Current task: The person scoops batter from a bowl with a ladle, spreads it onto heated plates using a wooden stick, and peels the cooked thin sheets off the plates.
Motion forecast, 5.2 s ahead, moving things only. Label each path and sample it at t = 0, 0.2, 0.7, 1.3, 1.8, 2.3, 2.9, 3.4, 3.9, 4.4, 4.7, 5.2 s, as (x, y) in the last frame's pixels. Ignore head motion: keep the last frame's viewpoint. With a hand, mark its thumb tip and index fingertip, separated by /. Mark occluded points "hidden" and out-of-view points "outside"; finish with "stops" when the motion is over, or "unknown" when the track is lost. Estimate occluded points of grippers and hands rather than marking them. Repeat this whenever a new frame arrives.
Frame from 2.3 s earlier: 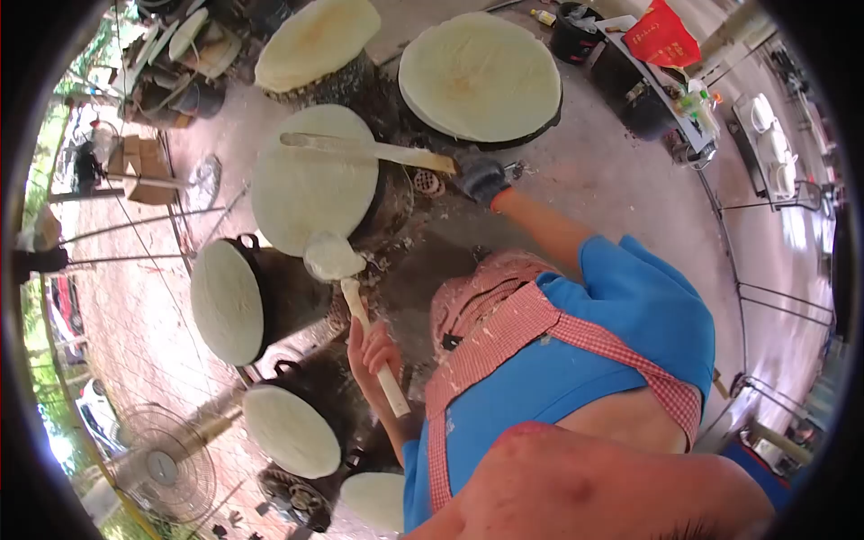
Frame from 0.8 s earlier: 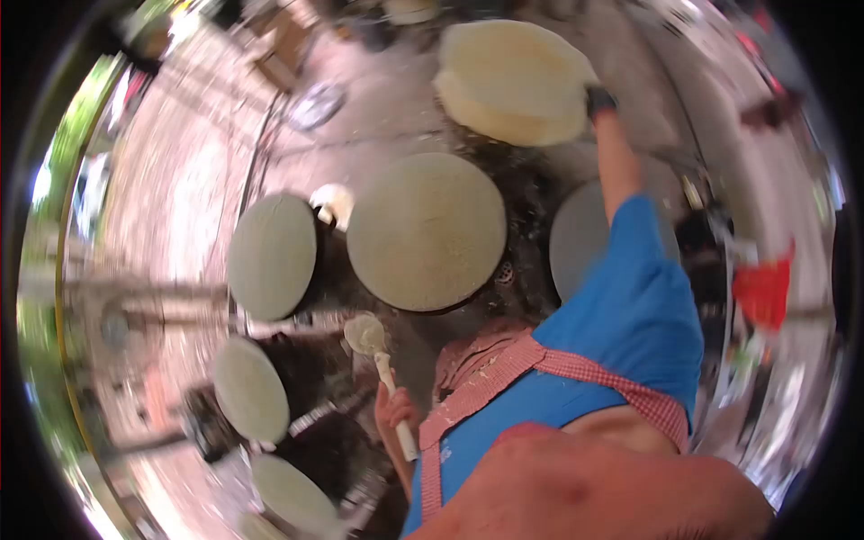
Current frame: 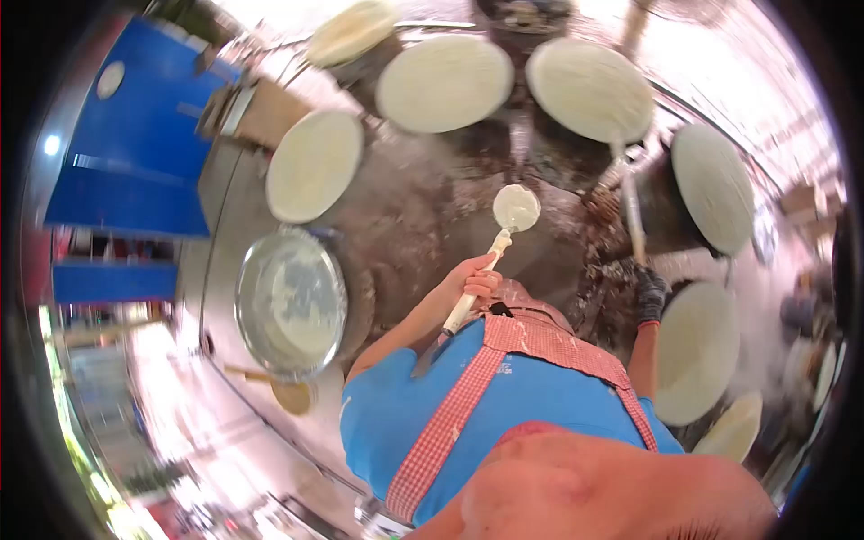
ladle with pale handle: (498, 246) (421, 245) (331, 320) (278, 337) (274, 310) (284, 252) (289, 235) (275, 308) (336, 310) (331, 304) (330, 310) (291, 306)
flat wooden spreading stick: (630, 205) (499, 185) (308, 221) (244, 224) (240, 99) (310, 34) outside (276, 200) (283, 274) (283, 270) (279, 265) (291, 279)
thin round cooked sheet: (315, 165) (315, 165) (315, 165) (315, 165) (293, 117) (283, 37) (337, 41) stops
left hand: (489, 254)/(495, 257) (420, 258)/(416, 277) (338, 336)/(339, 321) (283, 350)/(283, 361) (276, 323)/(276, 337) (290, 267)/(290, 256) (289, 250)/(292, 236) (283, 315)/(284, 307) (338, 310)/(338, 314) (336, 310)/(336, 313) (331, 311)/(328, 314) (296, 312)/(299, 323)
right hand: (638, 274)/(638, 271) (560, 236)/(560, 235) (363, 223)/(367, 212) (282, 207)/(284, 202) (260, 103)/(267, 96) outside (376, 22)/(393, 23) (300, 167)/(294, 164) (283, 253)/(286, 250) (283, 256)/(290, 244) (284, 253)/(290, 247) (311, 268)/(308, 258)

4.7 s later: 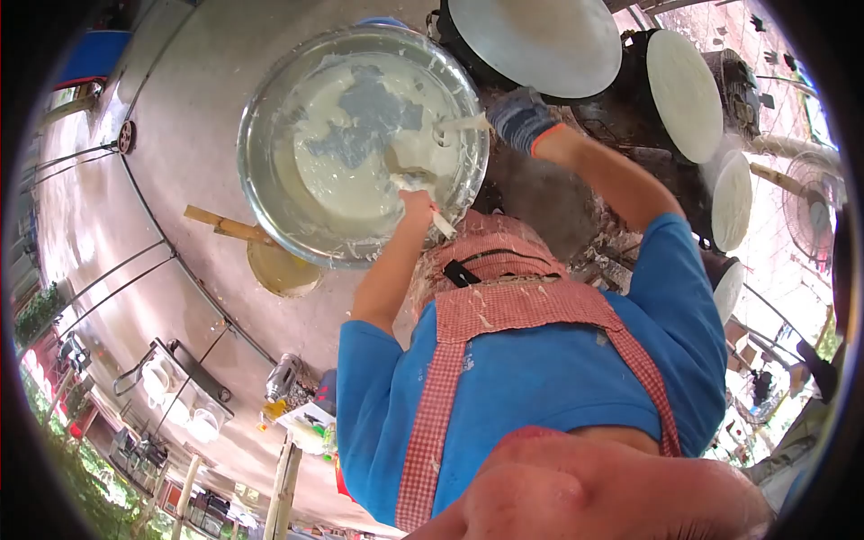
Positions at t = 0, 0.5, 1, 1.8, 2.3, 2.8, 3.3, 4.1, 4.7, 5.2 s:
ladle with pale handle: (419, 186) (414, 178) (195, 336) (314, 214) (326, 223) (340, 223) (137, 449) (272, 272) (562, 351) (587, 472)
flat wooden spreading stick: (463, 123) (499, 173) (447, 176) (404, 240) (391, 227) (396, 231) (333, 263) (404, 194) (541, 341) (512, 473)
left hand: (425, 191)/(409, 187) (417, 190)/(414, 210) (278, 359)/(237, 325) (321, 228)/(308, 211) (333, 218)/(334, 211) (345, 231)/(345, 240) (213, 447)/(171, 424) (264, 283)/(277, 304) (552, 342)/(555, 362) (587, 462)/(583, 462)
right hand: (499, 121)/(508, 117) (564, 198)/(559, 176) (582, 252)/(598, 216) (453, 245)/(453, 236) (447, 239)/(445, 220) (445, 260)/(446, 239) (495, 311)/(518, 276) (467, 266)/(476, 251) (521, 382)/(520, 377) (478, 471)/(469, 469)

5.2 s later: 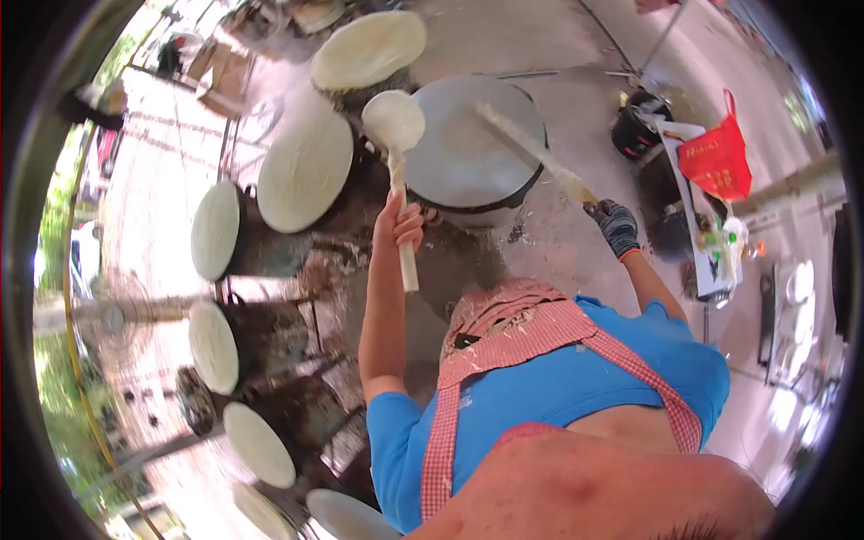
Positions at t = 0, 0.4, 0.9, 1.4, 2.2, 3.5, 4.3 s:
ladle with pale handle: (397, 165) (432, 108) (391, 92) (380, 204) (378, 241) (374, 289) (366, 306)
flat wooden spreading stick: (536, 153) (519, 136) (492, 122) (484, 124) (501, 93) (446, 137) (429, 151)
left hand: (393, 197)/(401, 205) (434, 139)/(427, 113) (398, 137)/(385, 112) (381, 242)/(374, 214) (396, 270)/(380, 252) (397, 310)/(385, 304) (383, 334)/(385, 339)
right hand: (583, 212)/(594, 208) (550, 197)/(554, 182) (513, 154)/(515, 152) (514, 164)/(512, 164) (528, 138)/(525, 138) (515, 134)/(519, 139) (498, 128)/(494, 130)

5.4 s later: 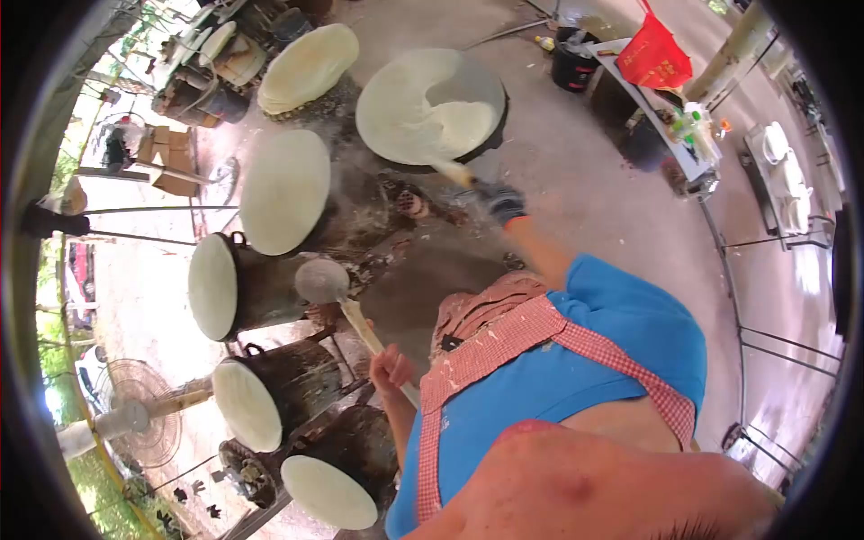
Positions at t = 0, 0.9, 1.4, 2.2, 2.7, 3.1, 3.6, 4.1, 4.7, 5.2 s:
ladle with pale handle: (354, 315) (412, 254) (400, 260) (379, 215) (430, 135) (402, 199) (348, 379) (385, 478) (327, 468) (327, 451)
flat wooden spreading stick: (443, 165) (492, 90) (475, 98) (480, 94) (475, 134) (423, 145) (325, 278) (270, 353) (199, 369) (201, 391)
left hand: (382, 355)/(375, 330) (432, 283)/(428, 296) (418, 288)/(414, 302) (383, 235)/(382, 247) (445, 143)/(437, 150) (401, 216)/(411, 207) (355, 378)/(367, 381) (396, 480)/(409, 486) (342, 462)/(332, 457) (340, 452)/(335, 451)
right hand: (485, 184)/(488, 178) (521, 118)/(522, 122) (499, 119)/(500, 118) (518, 105)/(516, 97) (517, 168)/(514, 155) (493, 183)/(493, 158) (367, 255)/(368, 253) (310, 343)/(312, 334) (221, 370)/(221, 355) (210, 392)/(209, 383)

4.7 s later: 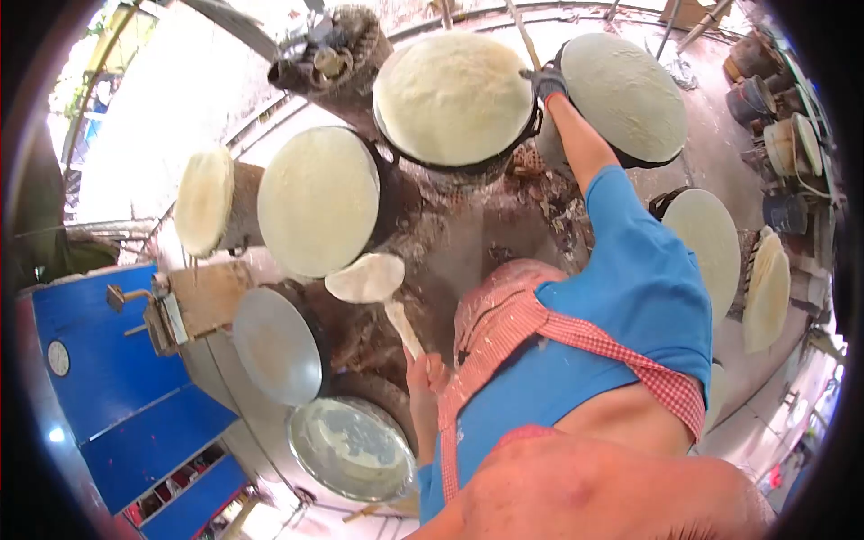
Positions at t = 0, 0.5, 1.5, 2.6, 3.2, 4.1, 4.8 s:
ladle with pale handle: (396, 313) (412, 289) (579, 293) (502, 391) (376, 486) (340, 457) (336, 447)
flat wooden spreading stick: (522, 32) (500, 43) hidden (667, 184) (345, 440) (321, 441) (325, 440)
thin round cooked sheet: (452, 99) (449, 97) (794, 293) hidden hidden hidden hidden
left hand: (414, 349)/(419, 335) (414, 313)/(419, 316) (566, 298)/(555, 319) (505, 402)/(508, 397) (381, 483)/(390, 489) (344, 455)/(347, 455) (340, 444)/(340, 450)
right hand: (520, 74)/(539, 77) (500, 62)/(512, 62) (812, 293)/(815, 295) (666, 207)/(665, 202) (360, 426)/(348, 418) (330, 430)/(325, 424) (336, 432)/(330, 426)

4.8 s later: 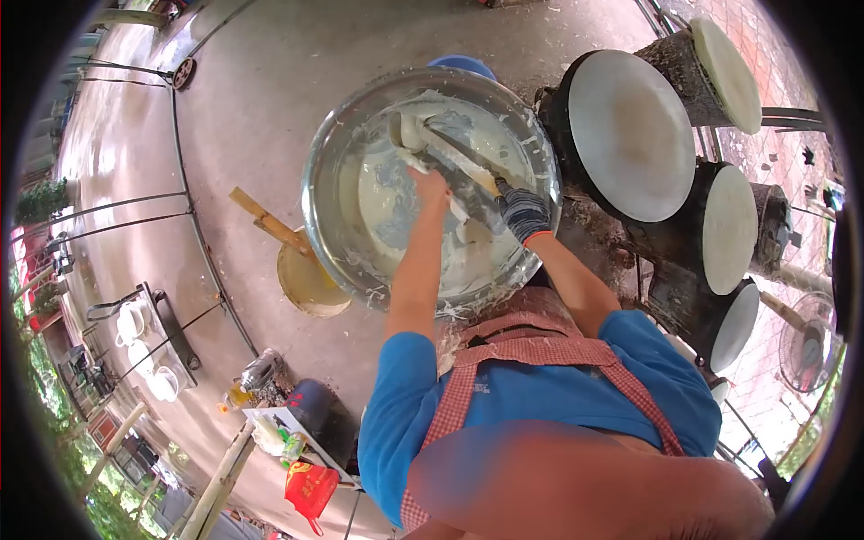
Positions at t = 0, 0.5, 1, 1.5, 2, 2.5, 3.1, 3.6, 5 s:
ladle with pale handle: (414, 162) (414, 195) (399, 179) (418, 161) (431, 183) (436, 338) (507, 337) (670, 245) (602, 136)
flat wooden spreading stick: (462, 161) (516, 173) (504, 162) (482, 159) (543, 177) (489, 245) (566, 271) (674, 265) (687, 166)
left hand: (431, 174)/(405, 167) (432, 200)/(413, 194) (424, 192)/(402, 182) (431, 180)/(405, 167) (445, 218)/(436, 211) (428, 340)/(430, 363) (484, 352)/(503, 375) (658, 253)/(669, 260) (589, 196)/(580, 150)
right hand: (506, 199)/(505, 182) (561, 204)/(558, 189) (544, 203)/(545, 188) (522, 199)/(523, 182) (599, 233)/(601, 205) (556, 281)/(556, 262) (610, 328)/(618, 309) (682, 319)/(687, 305) (690, 223)/(689, 213)

